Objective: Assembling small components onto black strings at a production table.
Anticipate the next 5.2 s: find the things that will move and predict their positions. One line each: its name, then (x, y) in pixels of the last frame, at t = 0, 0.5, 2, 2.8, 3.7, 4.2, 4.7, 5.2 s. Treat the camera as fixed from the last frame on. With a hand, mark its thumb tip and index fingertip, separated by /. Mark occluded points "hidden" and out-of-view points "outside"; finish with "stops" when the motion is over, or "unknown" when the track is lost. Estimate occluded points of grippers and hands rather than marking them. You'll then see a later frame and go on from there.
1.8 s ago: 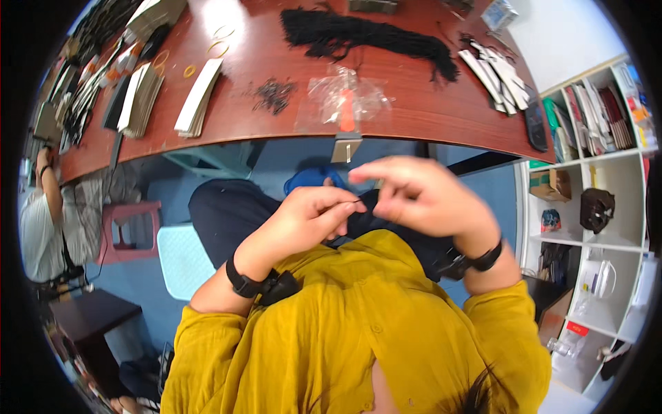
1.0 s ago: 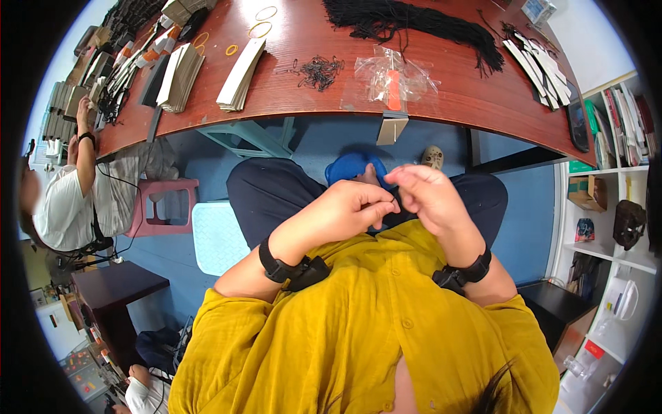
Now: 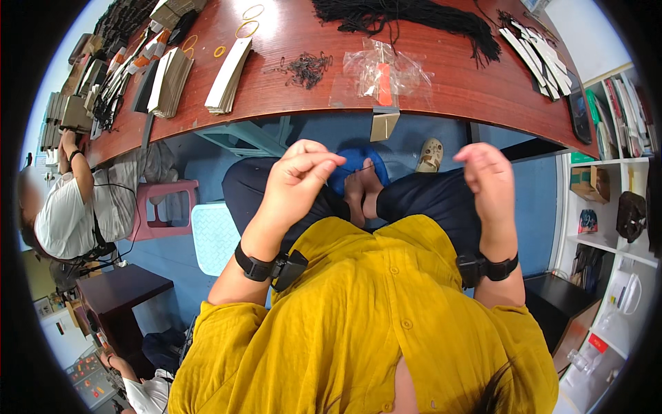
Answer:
black string: (398, 172) (377, 186) (376, 177) (379, 178) (389, 170) (386, 168) (383, 177) (379, 166)
left hand: (333, 165)/(339, 159) (367, 185)/(373, 160) (366, 178)/(362, 177) (262, 69)/(257, 68) (372, 171)/(360, 173) (380, 179)/(373, 180) (372, 171)/(368, 170) (371, 169)/(376, 163)
right hand: (470, 153)/(458, 162) (385, 195)/(387, 209) (380, 178)/(379, 180) (385, 182)/(388, 183) (394, 172)/(398, 176) (389, 171)/(391, 171) (384, 177)/(387, 177) (381, 172)/(381, 171)

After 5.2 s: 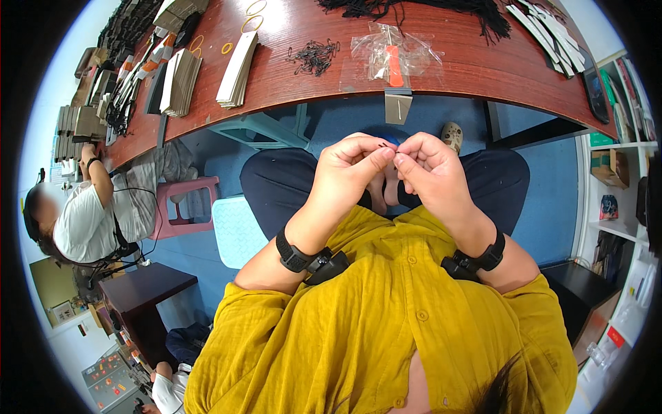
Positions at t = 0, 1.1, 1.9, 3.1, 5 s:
black string: (394, 151) (384, 183) (393, 181) (406, 169) (392, 169)
small black safety pin: (385, 146) hidden hidden hidden (378, 171)
left hand: (387, 154)/(391, 149) (388, 186)/(388, 190) (390, 188)/(387, 188) (392, 180)/(387, 177) (385, 178)/(384, 171)
right hand: (396, 157)/(397, 156) (396, 185)/(393, 178) (398, 177)/(394, 177) (398, 179)/(398, 175) (408, 164)/(408, 167)

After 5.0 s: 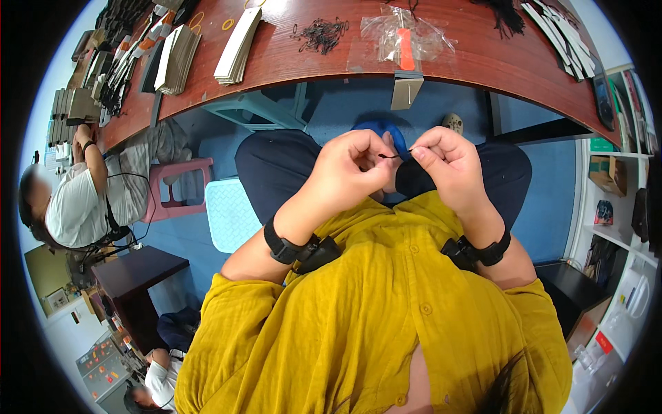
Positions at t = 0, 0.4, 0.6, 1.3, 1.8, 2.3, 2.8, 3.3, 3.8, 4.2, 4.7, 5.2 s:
black string: (396, 155) (406, 155) (409, 148) (406, 138) (412, 116) (414, 124) (416, 124) (416, 123) (420, 126) (407, 139) (403, 158) (410, 166)
beige paper tag: (405, 94) (405, 94) (405, 94) (405, 94) (405, 94) (408, 105) (415, 141) (413, 142) (415, 144) (412, 152) (399, 168) (404, 179)
small black safety pin: (382, 156) (377, 155) (393, 173) hidden hidden hidden hidden hidden hidden hidden hidden hidden
left hand: (388, 164)/(388, 157) (380, 160)/(379, 157) (395, 179)/(392, 173) (392, 170)/(391, 163) (399, 136)/(397, 82) (399, 122)/(394, 98) (410, 120)/(410, 114) (406, 119)/(406, 117) (413, 124)/(409, 122) (396, 138)/(403, 143) (397, 163)/(406, 148) (401, 182)/(404, 169)
right hand: (414, 151)/(414, 155) (431, 159)/(424, 160) (434, 128)/(424, 124) (428, 115)/(421, 111) (412, 129)/(420, 93) (413, 134)/(414, 117) (420, 135)/(425, 147) (420, 135)/(427, 149) (417, 133)/(425, 148) (415, 143)/(421, 155) (406, 161)/(404, 167) (402, 169)/(405, 166)

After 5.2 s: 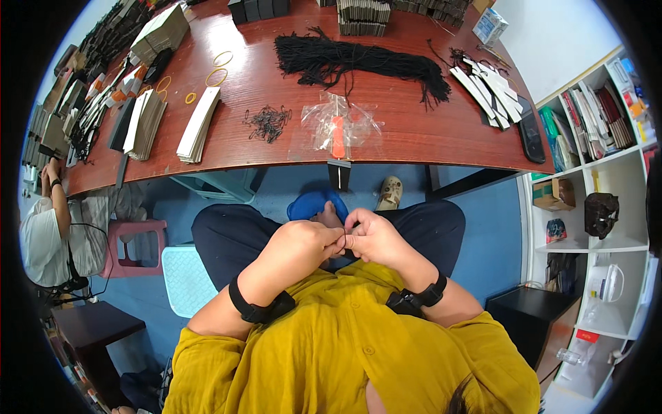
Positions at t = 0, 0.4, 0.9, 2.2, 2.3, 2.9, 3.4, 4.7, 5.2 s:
black string: (346, 234) (350, 220) (336, 230) hidden hidden hidden hidden hidden hidden
beige paper tag: (198, 122) (198, 122) (198, 122) (193, 106) (196, 101) (340, 199) (340, 176) stops
black string: hidden hidden hidden hidden hidden hidden hidden (363, 98) (392, 137)
left hand: (339, 249)/(341, 237) (340, 225)/(338, 227) (327, 220)/(328, 224) (192, 132)/(175, 113) (196, 133)/(181, 112) (339, 209)/(340, 206) (327, 312)/(324, 299) (338, 163)/(356, 168) (378, 177)/(385, 195)
right hand: (340, 237)/(343, 234) (356, 216)/(340, 234) (345, 219)/(346, 246) (449, 119)/(454, 101) (443, 124)/(446, 109) (349, 195)/(353, 197) (358, 187)/(369, 186) (358, 127)/(362, 131) (372, 222)/(379, 216)

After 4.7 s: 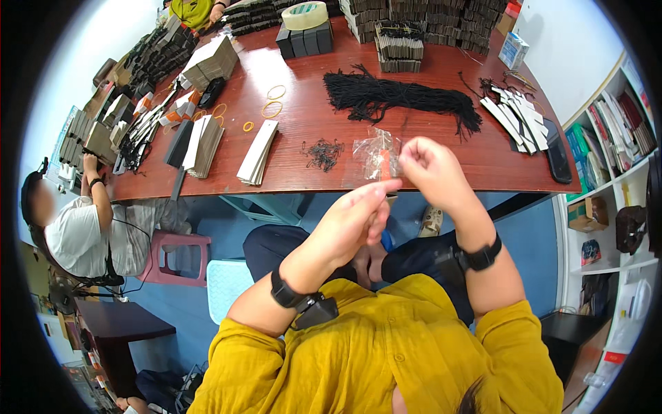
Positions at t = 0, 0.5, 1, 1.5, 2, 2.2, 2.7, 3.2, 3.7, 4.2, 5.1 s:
black string: (405, 135) (431, 170) (394, 189) (387, 216) (404, 272) (417, 237) (394, 230) (384, 250) (383, 244) (382, 251) (382, 245)
small black safety pin: hidden hidden hidden hidden hidden hidden hidden hidden hidden (311, 162) (352, 207)
left hand: (385, 192)/(400, 198) (419, 205)/(425, 221) (325, 157)/(341, 157) (284, 189)/(297, 191) (395, 280)/(409, 256) (357, 253)/(363, 256) (332, 229)/(337, 228) (375, 251)/(376, 245) (377, 249)/(377, 244) (310, 166)/(309, 162) (373, 246)/(377, 238)
right hand: (401, 161)/(405, 164) (413, 244)/(419, 239) (475, 224)/(473, 225) (545, 212)/(543, 217) (428, 259)/(429, 259) (504, 205)/(499, 211) (469, 225)/(465, 217) (389, 248)/(394, 235) (383, 250)/(375, 246) (383, 256)/(381, 253) (385, 247)/(380, 251)

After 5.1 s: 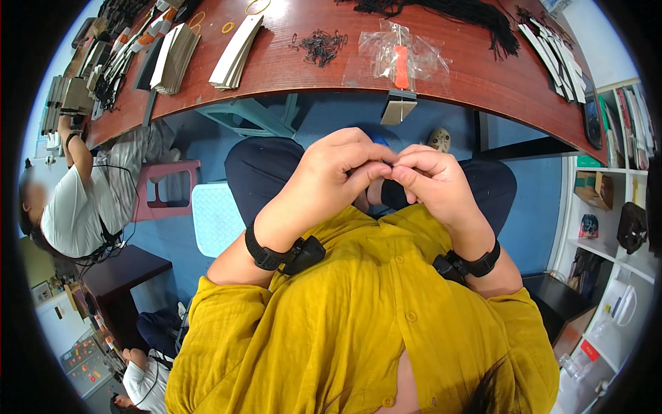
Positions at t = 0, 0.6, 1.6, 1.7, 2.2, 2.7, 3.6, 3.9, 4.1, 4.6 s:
black string: (392, 166) (395, 157) (399, 154) (399, 153) (400, 152) (398, 160) (387, 158) (397, 160) (396, 168) (397, 162)
small black safety pin: (355, 113) (390, 157) (394, 152) (395, 151) (397, 154) (392, 150) (384, 145) stops
left hand: (380, 166)/(386, 156) (382, 158)/(376, 146) (386, 159)/(383, 157) (387, 159)/(384, 157) (388, 157)/(383, 155) (386, 160)/(387, 154) (377, 144)/(380, 142) (378, 165)/(380, 156) (374, 171)/(376, 162) (377, 151)/(377, 151)
right hand: (395, 169)/(388, 173) (402, 160)/(399, 157) (401, 159)/(405, 160) (402, 159)/(406, 161) (404, 154)/(405, 153) (397, 162)/(399, 160) (390, 164)/(393, 163) (391, 162)/(398, 160) (390, 166)/(394, 164) (397, 165)/(399, 164)

